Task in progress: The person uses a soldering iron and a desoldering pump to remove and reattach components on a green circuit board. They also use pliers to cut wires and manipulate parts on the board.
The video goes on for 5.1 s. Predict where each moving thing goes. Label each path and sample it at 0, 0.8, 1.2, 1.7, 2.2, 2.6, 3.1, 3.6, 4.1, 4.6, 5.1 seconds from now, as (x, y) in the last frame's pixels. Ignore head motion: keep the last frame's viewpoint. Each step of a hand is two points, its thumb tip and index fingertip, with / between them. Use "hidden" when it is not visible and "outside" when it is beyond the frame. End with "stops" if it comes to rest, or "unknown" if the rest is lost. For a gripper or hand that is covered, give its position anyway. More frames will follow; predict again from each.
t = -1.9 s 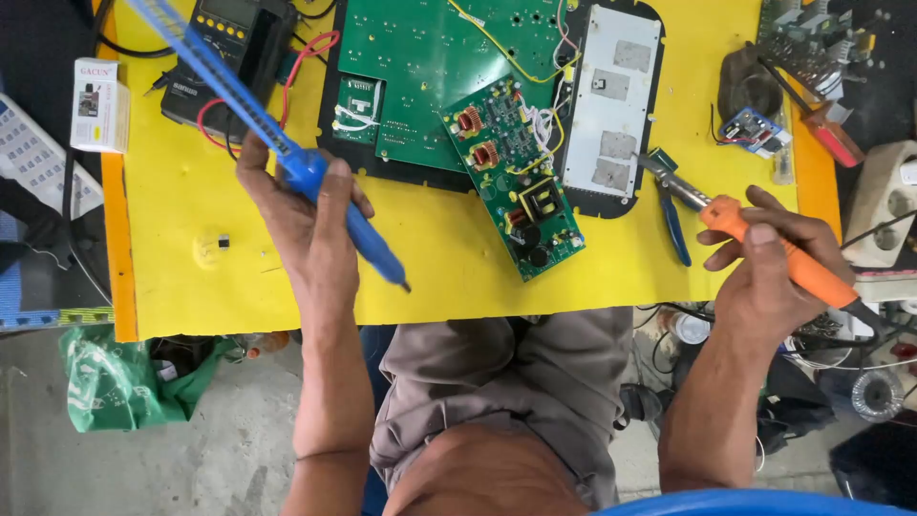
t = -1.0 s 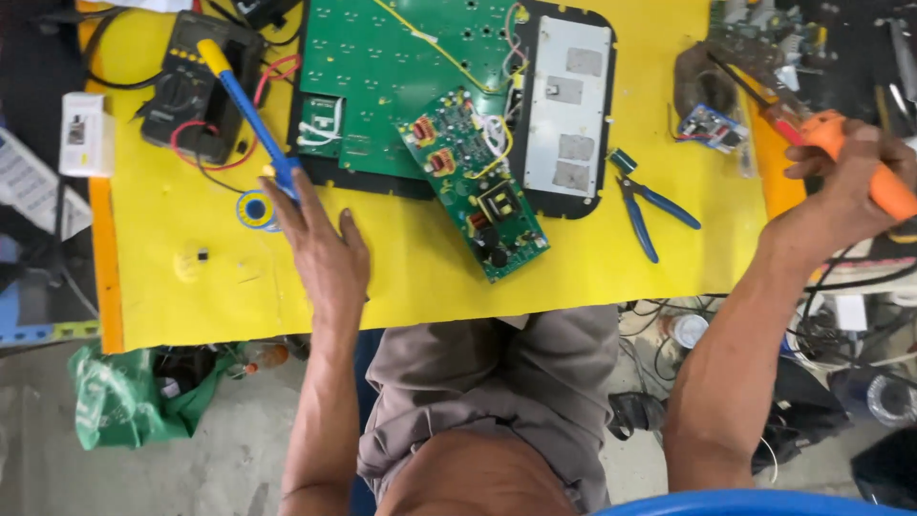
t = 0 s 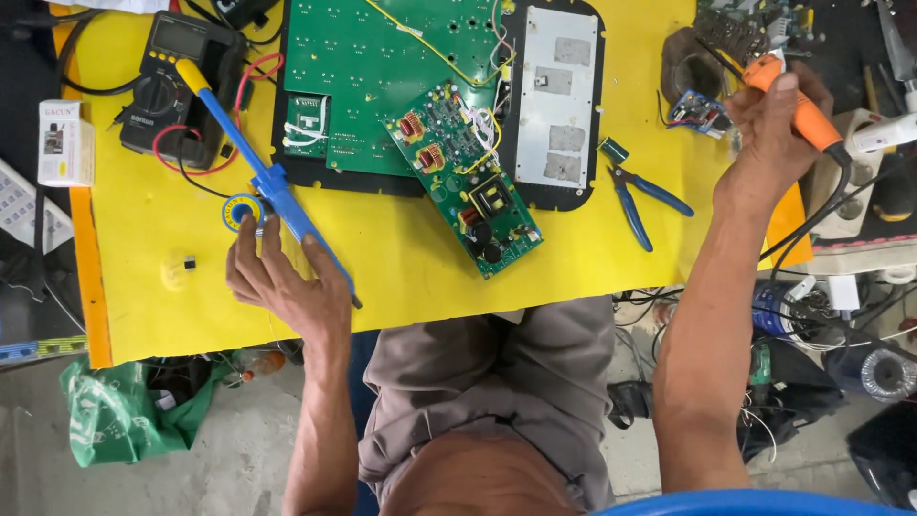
small dark green capacitor: (613, 149) (500, 181) (472, 187) (471, 185) (468, 186) (466, 185) (464, 186) (466, 186) (467, 184) (463, 186) (460, 187)
left hand: (301, 235)/(276, 218) (463, 228)/(454, 201) (471, 232)/(447, 197) (472, 238)/(443, 197) (478, 236)/(450, 199) stops
right hand: (787, 98)/(796, 73) (493, 192)/(487, 166) (466, 189)/(455, 177) (465, 188)/(453, 175) (465, 190)/(454, 176) (460, 189)/(452, 178) (455, 191)/(454, 179) (458, 191)/(454, 180) (462, 185)/(454, 175) (457, 191)/(454, 180) (450, 194)/(452, 181)

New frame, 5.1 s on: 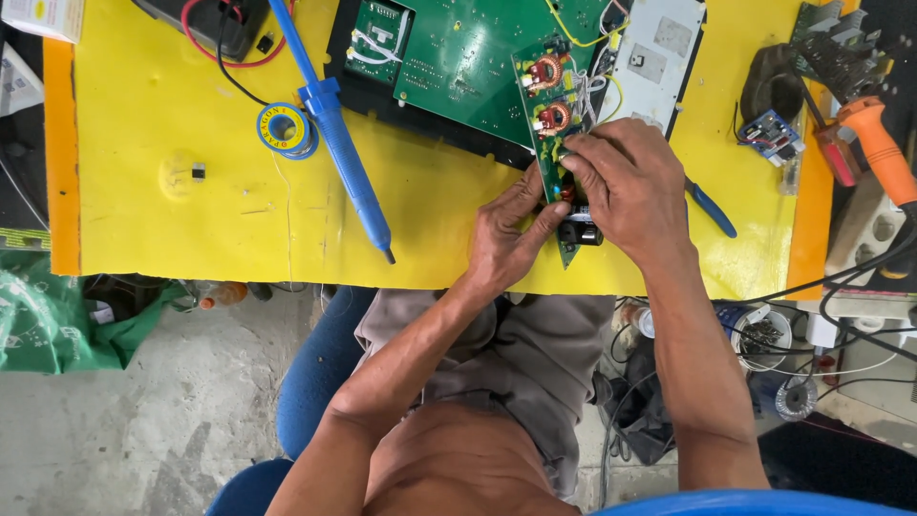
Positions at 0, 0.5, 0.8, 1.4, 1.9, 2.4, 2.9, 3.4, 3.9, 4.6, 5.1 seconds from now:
small green circuit board: (555, 151) (554, 151) (558, 150) (553, 150) (542, 150) (546, 149) (547, 147) (632, 127) (630, 144) (634, 145) (640, 145)
small dark green capacitor: (567, 151) (567, 151) (574, 148) (573, 150) (584, 152) (597, 157) hidden hidden hidden hidden (676, 180)
left hand: (566, 210)/(550, 161) (565, 211)/(550, 159) (562, 210)/(546, 158) (559, 209)/(544, 161) (537, 163)/(530, 168) (543, 161)/(531, 173) (544, 177)/(542, 163) (639, 230)/(662, 204) (628, 240)/(650, 217) (618, 189)/(662, 155) (627, 193)/(650, 170)
right hand: (562, 156)/(565, 142) (558, 156)/(567, 141) (581, 147)/(576, 133) (590, 142)/(574, 133) (610, 145)/(589, 138) (627, 155)/(604, 143) (632, 157)/(616, 141) (678, 180)/(665, 171) (673, 191)/(672, 174) (688, 190)/(687, 174) (700, 190)/(708, 175)

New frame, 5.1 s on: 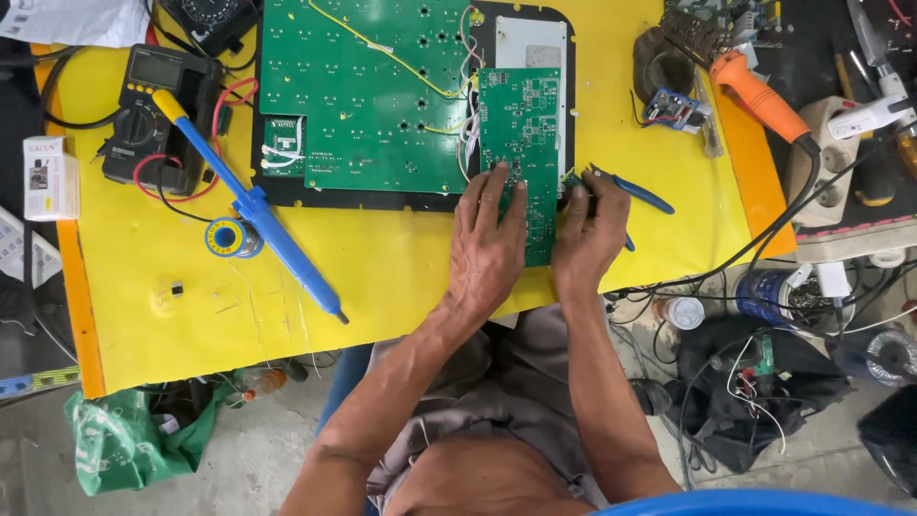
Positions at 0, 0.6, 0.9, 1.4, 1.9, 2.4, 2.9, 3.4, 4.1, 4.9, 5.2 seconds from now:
blue desoldering pump: (251, 205) (251, 205) (251, 205) (251, 205) (251, 205) (250, 197) (394, 314) (482, 338) (403, 143) (499, 44) (501, 47)
orange soldering iron: (745, 83) (745, 83) (745, 83) (745, 80) (762, 176) (604, 254) (651, 224) (603, 257) (604, 267) (571, 261) (576, 258)
small dark green capacitor: (570, 183) (578, 209) stops
left hand: (513, 211)/(523, 186) (492, 231)/(499, 207) (349, 243)/(341, 218) (256, 232)/(200, 214) (285, 289)/(257, 273) (295, 248)/(237, 215) (407, 340)/(409, 313) (470, 343)/(461, 334) (443, 151)/(449, 104) (471, 43)/outside (478, 46)/outside
right hand: (586, 188)/(588, 172) (578, 215)/(584, 192) (579, 219)/(593, 195) (744, 101)/(724, 88) (762, 179)/(764, 178) (589, 248)/(598, 239) (670, 223)/(650, 210) (606, 276)/(599, 242) (584, 258)/(597, 240) (556, 246)/(558, 227) (562, 241)/(562, 228)

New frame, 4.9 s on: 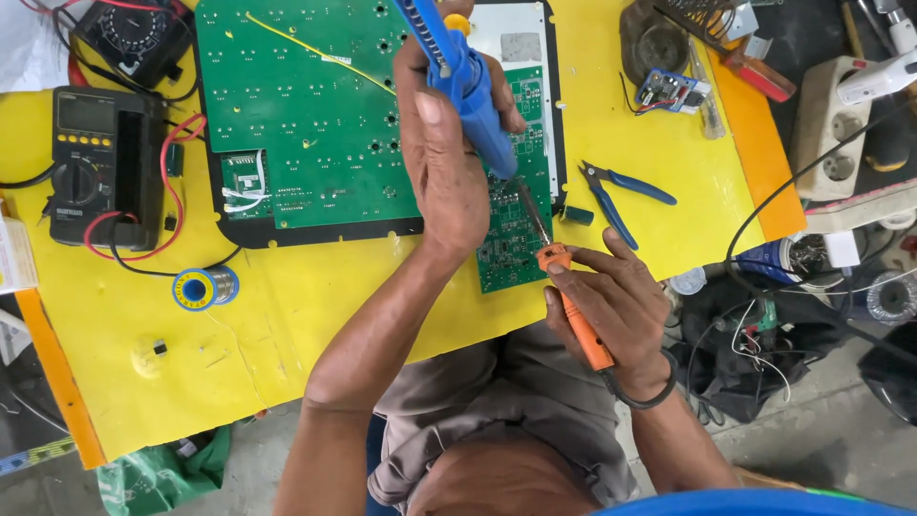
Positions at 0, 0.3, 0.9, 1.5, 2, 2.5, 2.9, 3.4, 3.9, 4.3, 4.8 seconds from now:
blue desoldering pump: (461, 75) (464, 75) (480, 65) (476, 63) (475, 63) (467, 64) (461, 58) (458, 61) (484, 70) (492, 86) (345, 97)
orange soldering iron: (567, 287) (571, 282) (585, 274) (610, 248) (606, 249) (597, 248) (588, 254) (592, 254) (594, 255) (591, 255) (660, 279)
left hand: (426, 109)/(454, 21) (435, 107)/(456, 25) (459, 93)/(475, 18) (456, 90)/(474, 14) (457, 90)/(474, 17) (453, 84)/(477, 24) (447, 82)/(472, 26) (438, 82)/(463, 17) (473, 97)/(478, 20) (482, 114)/(495, 42) (407, 105)/(314, 9)
right hand: (550, 287)/(551, 270) (556, 283)/(555, 269) (567, 273)/(570, 260) (594, 257)/(600, 241) (591, 256)/(597, 241) (582, 257)/(591, 243) (573, 264)/(577, 242) (578, 263)/(580, 242) (580, 264)/(581, 240) (575, 264)/(580, 247) (645, 284)/(643, 265)

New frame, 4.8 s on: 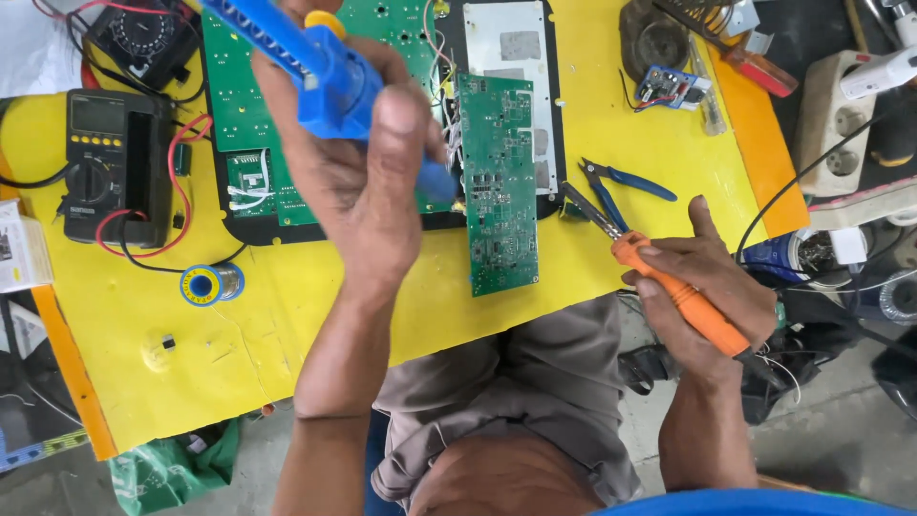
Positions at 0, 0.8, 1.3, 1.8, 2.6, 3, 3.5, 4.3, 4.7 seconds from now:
blue desoldering pump: (338, 92) (432, 232) (436, 235) (439, 238) (440, 224) (519, 57) (483, 95) (486, 258) (457, 151)
orange soldering iron: (656, 272) (723, 250) (610, 265) (606, 258) (609, 230) (615, 232) (676, 221) (764, 216) (635, 228)
left hand: (398, 98)/(309, 8) (462, 243)/(447, 234) (461, 251)/(448, 227) (464, 254)/(452, 227) (482, 239)/(454, 212) (499, 50)/(528, 24) (530, 123)/(503, 46) (485, 277)/(497, 247) (441, 198)/(468, 93)
right hand: (642, 278)/(640, 259) (722, 251)/(723, 236) (601, 264)/(605, 248) (588, 252)/(589, 237) (595, 238)/(594, 215) (598, 242)/(597, 215) (673, 226)/(669, 204) (775, 229)/(772, 196) (626, 220)/(623, 212)

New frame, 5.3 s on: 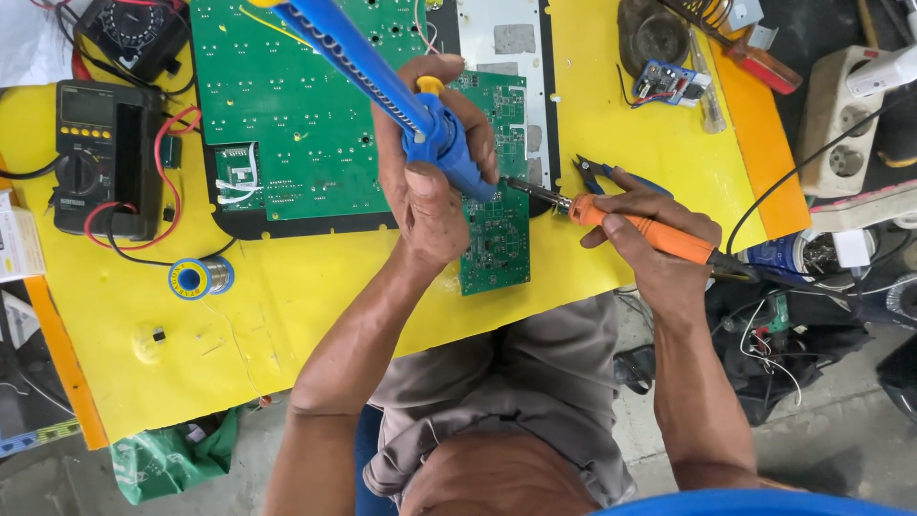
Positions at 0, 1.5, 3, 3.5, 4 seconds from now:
blue desoldering pump: (434, 132) (433, 121) (547, 33) (414, 220) (427, 231)
orange soldering iron: (618, 221) (611, 220) (617, 231) (816, 204) (846, 130)
left hand: (418, 179)/(451, 74) (419, 164)/(449, 62) (573, 45)/outside (463, 222)/(430, 216) (460, 242)/(442, 232)
right hand: (603, 216)/(602, 206) (592, 224)/(594, 210) (592, 240)/(589, 222) (811, 195)/(801, 171) (856, 115)/(837, 93)

